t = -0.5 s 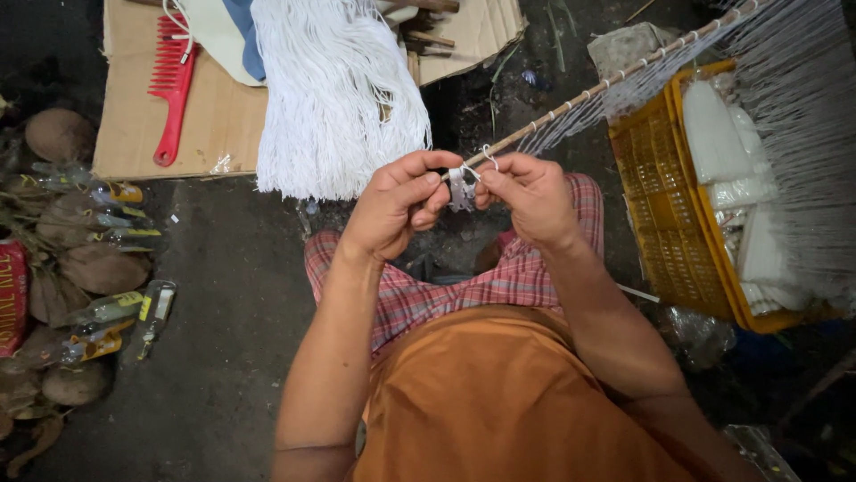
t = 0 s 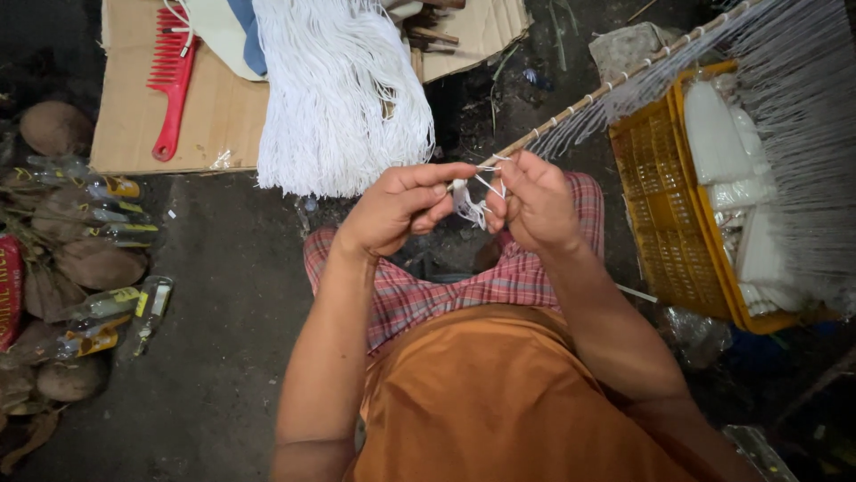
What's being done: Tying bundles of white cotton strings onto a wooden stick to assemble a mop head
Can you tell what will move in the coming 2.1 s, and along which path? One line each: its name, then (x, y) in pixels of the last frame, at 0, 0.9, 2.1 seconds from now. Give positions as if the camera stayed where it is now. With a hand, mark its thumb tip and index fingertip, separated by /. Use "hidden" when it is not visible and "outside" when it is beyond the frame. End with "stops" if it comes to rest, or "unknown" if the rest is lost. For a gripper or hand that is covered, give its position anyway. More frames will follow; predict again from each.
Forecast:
wooden stick with tied white strings: (602, 90) (581, 71) (590, 88)
white tying string: (490, 183) (491, 180) (475, 162)
left hand: (443, 191)/(468, 167) (424, 175)/(446, 145) (434, 179)/(453, 159)
right hand: (505, 163)/(497, 171) (498, 232)/(502, 235) (477, 167)/(469, 168)

